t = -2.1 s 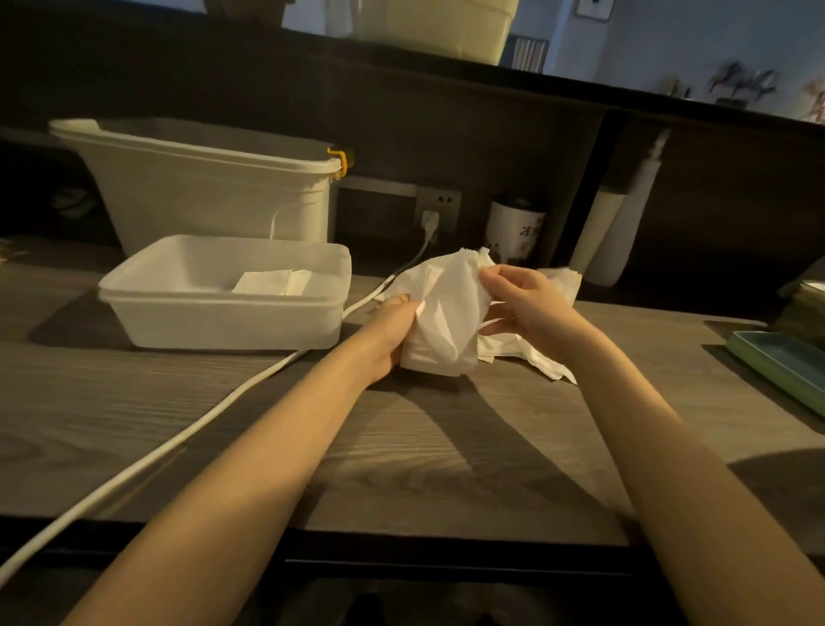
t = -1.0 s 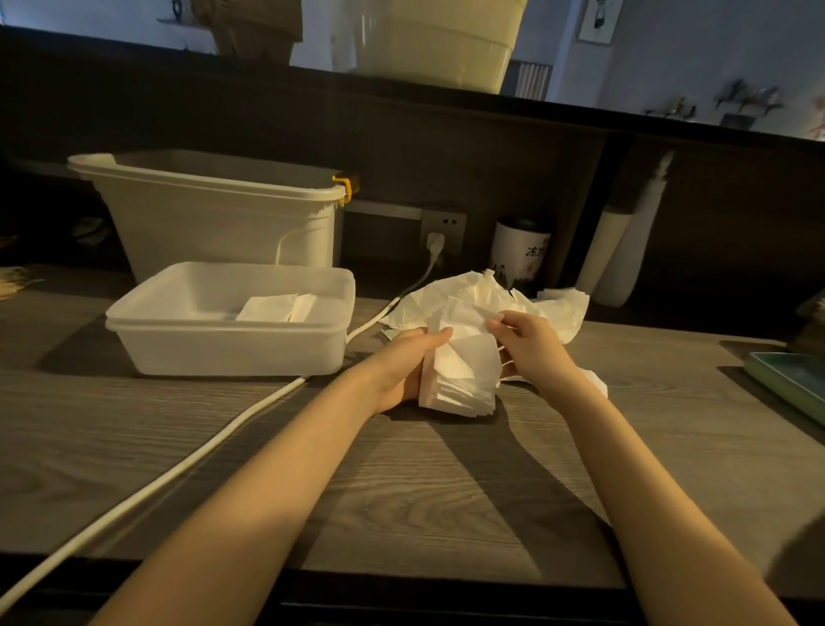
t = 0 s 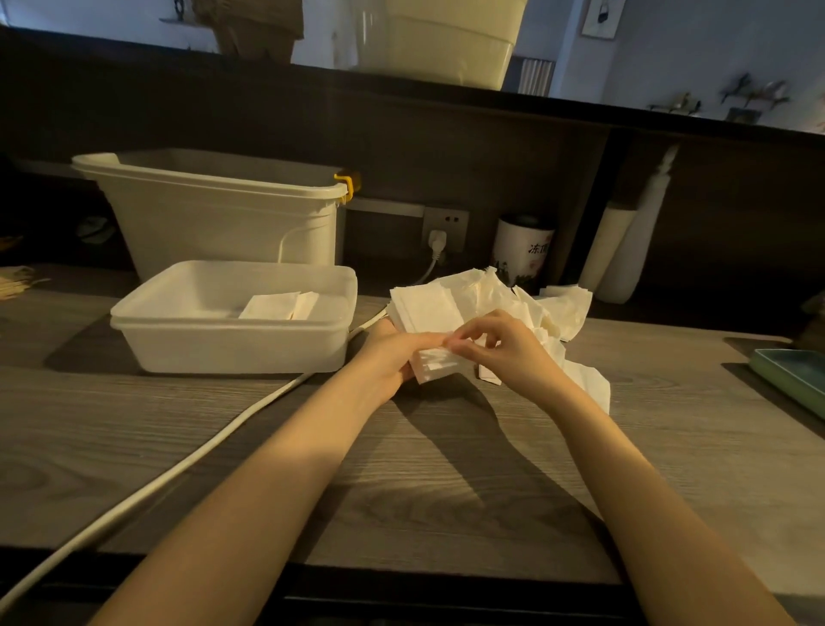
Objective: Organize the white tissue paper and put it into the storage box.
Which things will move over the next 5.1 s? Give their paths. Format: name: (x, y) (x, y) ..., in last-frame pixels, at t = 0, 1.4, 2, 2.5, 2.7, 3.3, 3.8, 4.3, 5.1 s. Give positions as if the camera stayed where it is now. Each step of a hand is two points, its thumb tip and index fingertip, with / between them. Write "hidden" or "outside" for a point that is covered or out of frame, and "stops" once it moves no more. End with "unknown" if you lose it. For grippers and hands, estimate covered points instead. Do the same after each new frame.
stack of white tissues: (431, 330) (434, 385) (437, 388) (426, 368) (407, 360) (243, 257) (221, 262) (212, 305) (211, 312)
left hand: (445, 339)/(421, 321) (426, 404)/(449, 330) (428, 401)/(415, 352) (420, 366)/(413, 332) (402, 369)/(400, 341) (224, 230)/(226, 225) (146, 230)/(153, 220) (135, 240)/(151, 247) (143, 246)/(159, 253)
right hand: (446, 339)/(444, 338) (447, 410)/(428, 339) (451, 395)/(463, 332) (455, 346)/(469, 313) (412, 303)/(430, 273) (229, 215)/(245, 231) (208, 258)/(224, 271) (215, 311)/(228, 309) (237, 319)/(242, 306)

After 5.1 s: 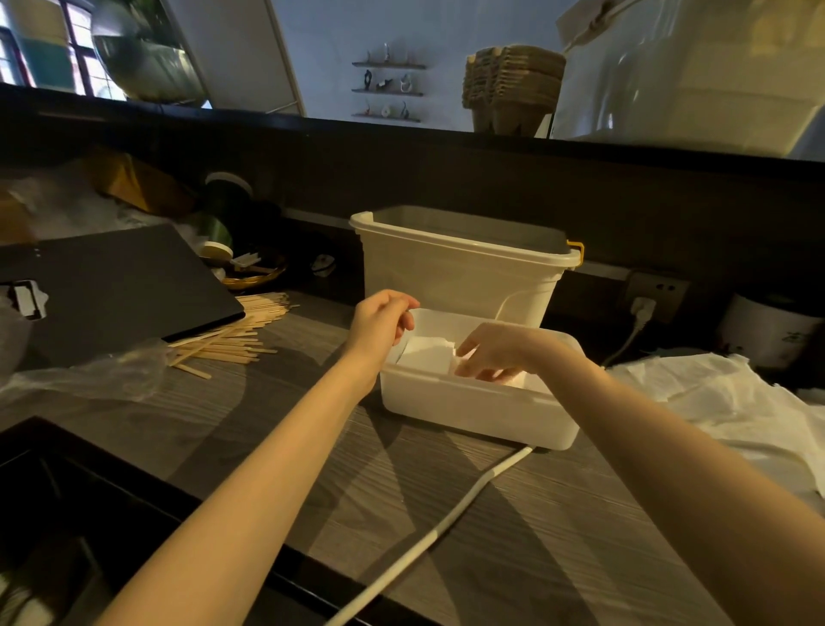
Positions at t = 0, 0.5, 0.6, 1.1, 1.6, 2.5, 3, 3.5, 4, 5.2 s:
stack of white tissues: hidden hidden hidden hidden hidden hidden (692, 433) (697, 442) (642, 406) (670, 441)
left hand: (406, 299)/(421, 307) (406, 300)/(421, 307) (405, 300)/(420, 306) (434, 289)/(451, 306) (651, 321)/(681, 348) (657, 396)/(676, 400) (680, 416)/(669, 405) (675, 381)/(670, 400) (635, 388)/(626, 390) (667, 417)/(649, 398)
right hand: (458, 371)/(455, 357) (437, 358)/(437, 340) (422, 362)/(426, 340) (448, 342)/(446, 328) (686, 345)/(665, 342) (658, 442)/(658, 437) (735, 397)/(709, 402) (714, 412)/(707, 404) (699, 423)/(689, 414) (747, 409)/(747, 413)

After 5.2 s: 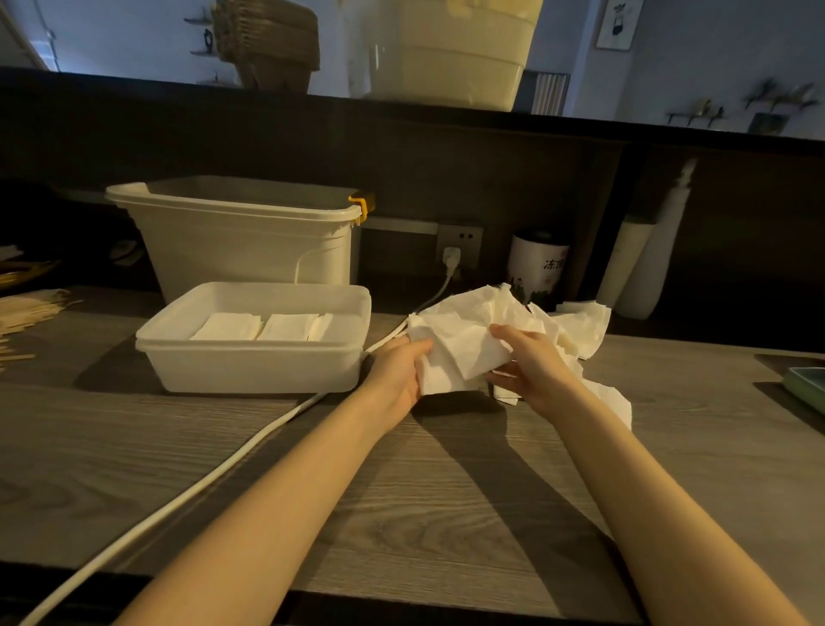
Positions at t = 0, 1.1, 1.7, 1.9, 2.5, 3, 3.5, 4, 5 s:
stack of white tissues: (442, 364) (449, 360) (449, 369) (445, 371) (447, 375) (423, 346) (424, 351) (423, 350) (455, 382)
white tissue sheet: (468, 338) (452, 353) (451, 364) (446, 368) (449, 370) hidden hidden hidden hidden
white tissue sheet: hidden hidden hidden hidden hidden hidden (471, 322) (518, 315) (479, 352)
left hand: (435, 344)/(430, 331) (441, 342)/(432, 334) (456, 347)/(442, 327) (450, 348)/(437, 330) (449, 348)/(451, 349) (412, 324)/(410, 325) (410, 327)/(410, 327) (403, 328)/(404, 333) (442, 341)/(462, 344)
right hand: (489, 325)/(495, 329) (453, 329)/(453, 335) (455, 331)/(460, 349) (452, 335)/(461, 346) (465, 324)/(464, 320) (462, 314)/(459, 289) (465, 317)/(456, 302) (535, 286)/(524, 282) (497, 305)/(491, 318)

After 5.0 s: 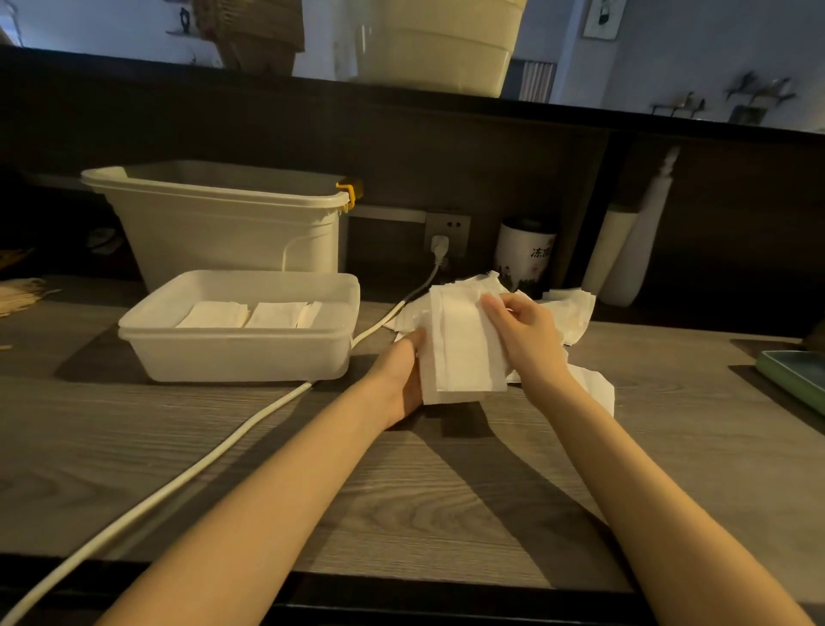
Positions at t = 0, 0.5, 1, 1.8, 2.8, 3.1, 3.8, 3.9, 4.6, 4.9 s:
stack of white tissues: (445, 368) (454, 361) (453, 354) (452, 352) (416, 333) (415, 333) (410, 333) (409, 334) (467, 389) (451, 351)
white tissue sheet: (468, 338) (461, 356) (458, 349) (456, 343) hidden hidden hidden hidden hidden hidden
white tissue sheet: hidden hidden hidden hidden hidden (473, 321) (492, 341) (492, 340) (481, 380) (459, 342)
left hand: (431, 327)/(451, 331) (438, 312)/(456, 324) (452, 340)/(447, 320) (416, 306)/(448, 317) (409, 329)/(399, 312) (408, 329)/(398, 315) (405, 325)/(396, 312) (405, 327)/(395, 311) (475, 341)/(483, 349) (442, 333)/(439, 328)
right hand: (485, 291)/(480, 304) (478, 306)/(478, 320) (490, 303)/(482, 312) (473, 308)/(475, 296) (484, 316)/(478, 290) (471, 310)/(467, 303) (510, 288)/(505, 292) (511, 287)/(504, 295) (466, 311)/(459, 310) (487, 301)/(488, 295)

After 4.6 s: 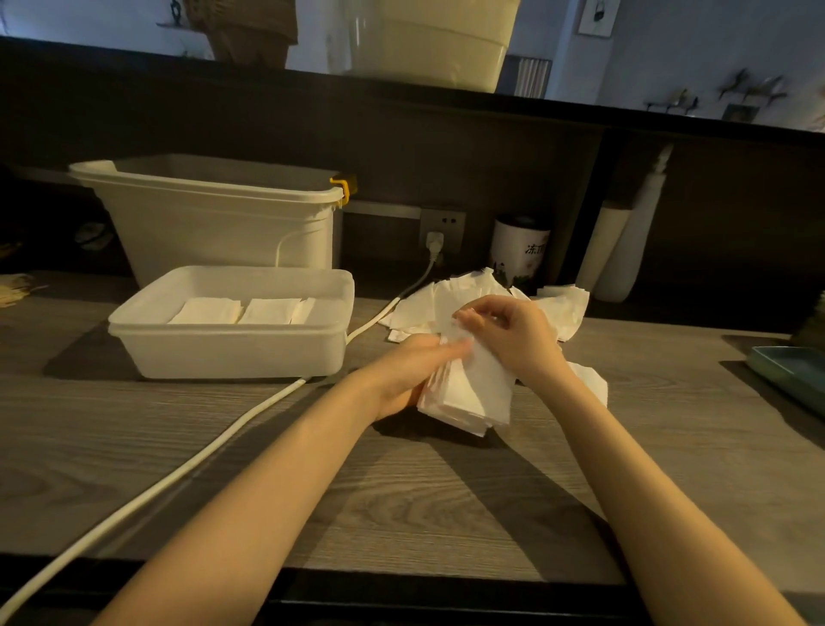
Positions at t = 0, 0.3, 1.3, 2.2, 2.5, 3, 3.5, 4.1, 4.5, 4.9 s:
stack of white tissues: (462, 385) (446, 347) (416, 336) (405, 331) (402, 332) (423, 355) (421, 340) (414, 334) (426, 343) (422, 337)
white tissue sheet: (476, 376) (454, 338) hidden hidden hidden hidden hidden hidden hidden hidden
white tissue sheet: hidden hidden (488, 329) (502, 326) (504, 335) (459, 397) (452, 355) (457, 338) (465, 336) (458, 330)
left hand: (470, 337)/(478, 345) (436, 329)/(434, 324) (409, 316)/(403, 310) (397, 312)/(388, 309) (397, 311)/(386, 307) (450, 329)/(434, 332) (443, 340)/(426, 320) (434, 316)/(420, 308) (441, 315)/(430, 309) (445, 328)/(425, 306)
right hand: (460, 307)/(454, 306) (482, 297)/(482, 291) (505, 331)/(509, 315) (516, 291)/(520, 288) (500, 293)/(495, 294) (450, 349)/(454, 322) (498, 285)/(505, 278) (474, 300)/(478, 309) (480, 299)/(484, 304) (475, 302)/(469, 322)

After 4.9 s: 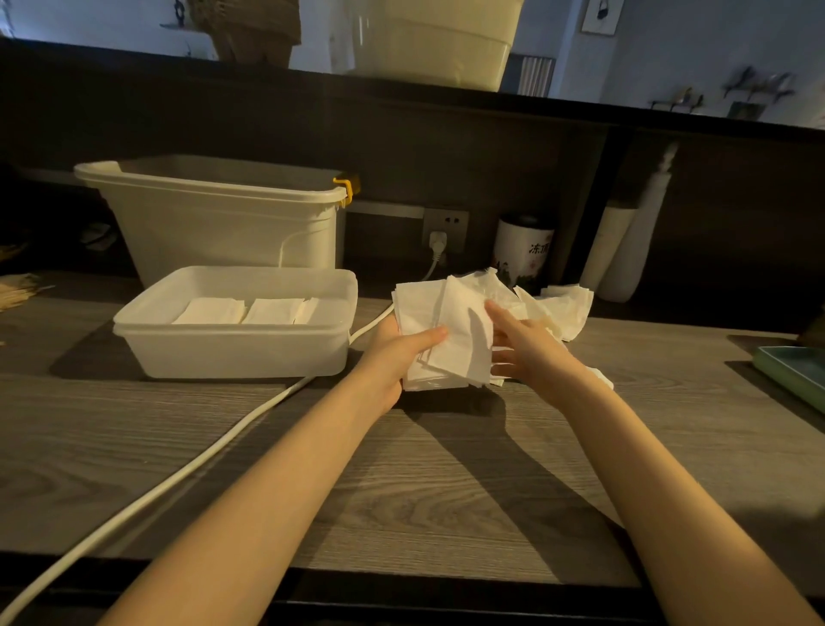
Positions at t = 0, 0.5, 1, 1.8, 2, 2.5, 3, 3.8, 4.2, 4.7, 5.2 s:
stack of white tissues: (425, 337) (435, 354) (444, 350) (437, 343) (433, 344) (426, 340) (447, 354) (460, 361) (465, 367) (460, 365) (438, 346)
white tissue sheet: (462, 330) (458, 325) (447, 339) hidden hidden hidden hidden hidden hidden hidden hidden
white tissue sheet: hidden hidden hidden (543, 324) (542, 322) (523, 306) (466, 339) (469, 342) (474, 354) (465, 356) hidden
left hand: (448, 328)/(428, 306) (416, 317)/(426, 320) (448, 343)/(435, 323) (436, 341)/(422, 318) (433, 341)/(419, 320) (424, 337)/(411, 318) (421, 300)/(440, 313) (479, 368)/(465, 337) (480, 375)/(471, 334) (473, 355)/(454, 335) (440, 330)/(427, 316)
right hand: (479, 302)/(472, 322) (462, 304)/(457, 306) (460, 316)/(463, 301) (532, 333)/(543, 329) (537, 316)/(541, 319) (543, 273)/(537, 280) (475, 309)/(479, 300) (471, 324)/(486, 278) (476, 316)/(485, 285) (468, 314)/(479, 295) (502, 329)/(512, 318)

